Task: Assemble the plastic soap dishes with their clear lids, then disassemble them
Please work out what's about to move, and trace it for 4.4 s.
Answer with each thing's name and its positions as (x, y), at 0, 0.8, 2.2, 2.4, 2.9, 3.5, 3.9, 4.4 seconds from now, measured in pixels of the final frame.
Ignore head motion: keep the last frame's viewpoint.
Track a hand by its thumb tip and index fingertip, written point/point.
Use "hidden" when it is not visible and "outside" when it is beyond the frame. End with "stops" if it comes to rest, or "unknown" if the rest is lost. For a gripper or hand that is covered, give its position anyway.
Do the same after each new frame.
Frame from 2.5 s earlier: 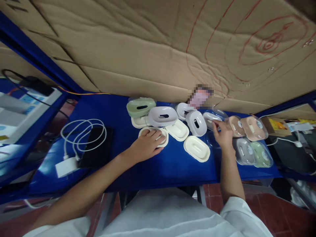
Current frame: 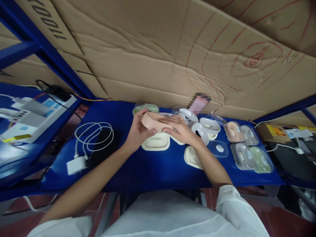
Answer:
pink slotted soap dish tray: (156, 122) (162, 110) stops
cream soap dish base: hidden (152, 122) (177, 108) stops
gray slotted soap dish tray: (243, 157) (243, 157) (242, 155) (243, 158) (169, 140) (147, 116) (153, 119) (174, 106)
clear soap dish lid: (243, 155) (243, 155) (243, 153) (243, 156) (171, 137) (176, 107) (176, 108) hidden
cream soap dish base: hidden hidden hidden hidden hidden hidden (150, 131) (147, 117)
left hand: (158, 133)/(149, 110) (156, 129)/(141, 108) (166, 149)/(174, 147) (169, 152)/(177, 148) (168, 160)/(159, 122) (149, 123)/(133, 107) (156, 132)/(140, 108) (152, 124)/(136, 110)
right hand: (163, 131)/(156, 123) (168, 120)/(165, 118) (236, 150)/(250, 145) (235, 161)/(252, 156) (171, 158)/(172, 135) (173, 110)/(173, 101) (160, 125)/(154, 120) (176, 112)/(173, 109)

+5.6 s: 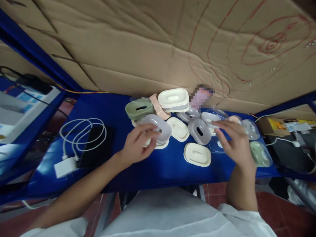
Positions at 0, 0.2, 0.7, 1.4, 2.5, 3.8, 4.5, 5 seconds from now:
green slotted soap dish tray: (260, 154) (260, 154) (259, 153) (174, 164) (176, 157) (180, 137) (181, 134) (181, 134)
clear soap dish lid: (261, 153) (261, 153) (260, 151) (191, 154) (180, 134) hidden hidden hidden
cream soap dish base: hidden hidden hidden hidden (163, 167) (183, 125) (187, 125) (187, 125)
pink slotted soap dish tray: (234, 121) (234, 121) (234, 121) (234, 121) (234, 121) (234, 121) (240, 129) (201, 158)
clear soap dish lid: (235, 120) (235, 120) (235, 120) (235, 120) (235, 120) (235, 120) (241, 127) (201, 155)
left hand: (156, 138)/(160, 136) (173, 164)/(181, 162) (180, 182)/(189, 173) (175, 170)/(170, 155) (162, 177)/(165, 153) (170, 168)/(168, 153) (187, 172)/(189, 172) (198, 177)/(180, 144)
right hand: (216, 132)/(213, 125) (228, 152)/(228, 145) (246, 150)/(258, 151) (187, 168)/(188, 150) (184, 170)/(182, 159) (188, 142)/(187, 128) (236, 134)/(245, 132) (200, 176)/(205, 160)

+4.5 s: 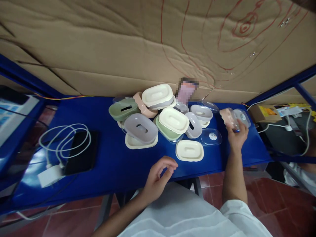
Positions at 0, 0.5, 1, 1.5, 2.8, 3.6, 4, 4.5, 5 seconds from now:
pink slotted soap dish tray: (229, 119) (182, 153) (153, 156) (156, 164) (151, 158) (153, 159) (165, 146) (189, 111) (191, 110)
clear soap dish lid: (231, 118) (184, 150) (204, 117) (200, 113) (200, 113) (200, 113) (200, 113) hidden hidden
cream soap dish base: hidden hidden (155, 172) hidden hidden (155, 176) (148, 171) (153, 173) (192, 124)
left hand: (172, 168)/(176, 167) (182, 171)/(166, 141) (152, 170)/(137, 143) (159, 179)/(142, 146) (158, 172)/(141, 146) (153, 175)/(138, 144) (148, 184)/(137, 147) (152, 186)/(142, 151) (172, 173)/(154, 146)
right hand: (226, 125)/(235, 122) (186, 170)/(190, 154) (207, 127)/(214, 120) (191, 138)/(191, 124) (160, 190)/(153, 157) (160, 180)/(155, 159) (179, 155)/(170, 147) (189, 121)/(189, 112) (196, 136)/(191, 131)

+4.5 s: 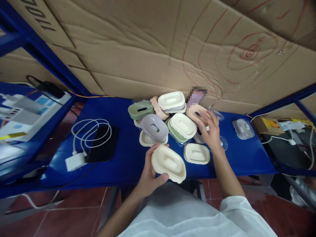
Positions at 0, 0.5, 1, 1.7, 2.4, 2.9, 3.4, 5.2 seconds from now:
cream soap dish base: (169, 164) (202, 127) (199, 109) stops
gray slotted soap dish tray: (243, 129) (243, 129) (244, 127) (202, 159) (171, 170) (165, 157) (166, 163) (168, 161)
clear soap dish lid: (244, 127) (244, 127) (245, 125) (203, 156) (180, 121) (179, 124) stops
cream soap dish base: hidden hidden hidden hidden hidden hidden (119, 168) (123, 136)
left hand: (167, 176)/(158, 146) (185, 167)/(170, 142) (177, 161)/(176, 153) (200, 183)/(185, 143) (177, 198)/(167, 151) (169, 173)/(153, 143) (122, 173)/(105, 154) (123, 135)/(112, 122)
right hand: (199, 124)/(199, 117) (206, 137)/(202, 132) (229, 121)/(234, 115) (210, 172)/(213, 153) (181, 134)/(180, 121) (169, 176)/(163, 162) (172, 177)/(167, 169) unknown

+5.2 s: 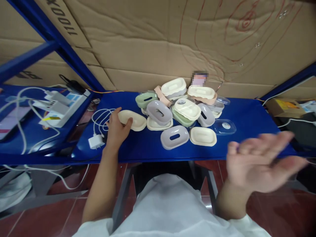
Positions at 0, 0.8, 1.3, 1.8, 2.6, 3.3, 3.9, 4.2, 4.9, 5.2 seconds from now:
lavender slotted soap dish tray: (205, 115) (214, 117) (216, 124) (172, 134) (199, 137) (251, 125) (245, 124) stops
cream soap dish base: (203, 136) (203, 136) (203, 136) (203, 136) (203, 136) (203, 136) (178, 148) (176, 147) (176, 148) hidden
left hand: (132, 120)/(122, 109) (166, 150)/(166, 146) (166, 150)/(167, 138) (164, 148)/(164, 137) (165, 148)/(167, 142) (165, 149)/(167, 143) (166, 151)/(168, 144) (167, 151)/(170, 145) stops

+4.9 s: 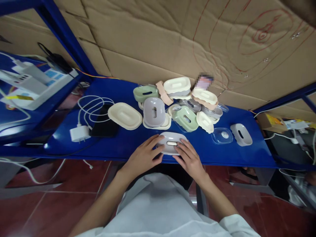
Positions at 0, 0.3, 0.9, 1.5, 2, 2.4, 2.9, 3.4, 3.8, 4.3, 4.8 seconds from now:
green slotted soap dish tray: (186, 118) (186, 118) (186, 118) (186, 118) (186, 118) (186, 118) (186, 118) (186, 118) (186, 118) (191, 117) (171, 142)
gray slotted soap dish tray: (172, 144) (172, 144) (173, 142) (172, 143) (171, 143) (171, 143) (181, 143) (241, 115) (237, 114) stops
clear soap dish lid: (180, 114) (180, 114) (188, 110) (174, 140) (172, 142) (172, 142) (183, 141) (241, 113) (237, 112) stops
left hand: (160, 153)/(166, 148) (161, 154)/(166, 149) (162, 152)/(165, 148) (161, 153)/(161, 138) (161, 153)/(164, 137) (162, 153)/(165, 138) (161, 151)/(164, 136) (161, 150)/(165, 143) (161, 150)/(165, 144) (162, 150)/(166, 142) (163, 155)/(166, 146)
right hand: (175, 158)/(173, 148) (186, 126)/(180, 116) (195, 111)/(192, 109) (176, 158)/(176, 143) (178, 158)/(171, 150) (179, 159)/(171, 150) (188, 155)/(190, 146) (239, 113)/(244, 113) (221, 132)/(221, 124) (196, 128)/(195, 125) (177, 158)/(173, 149)

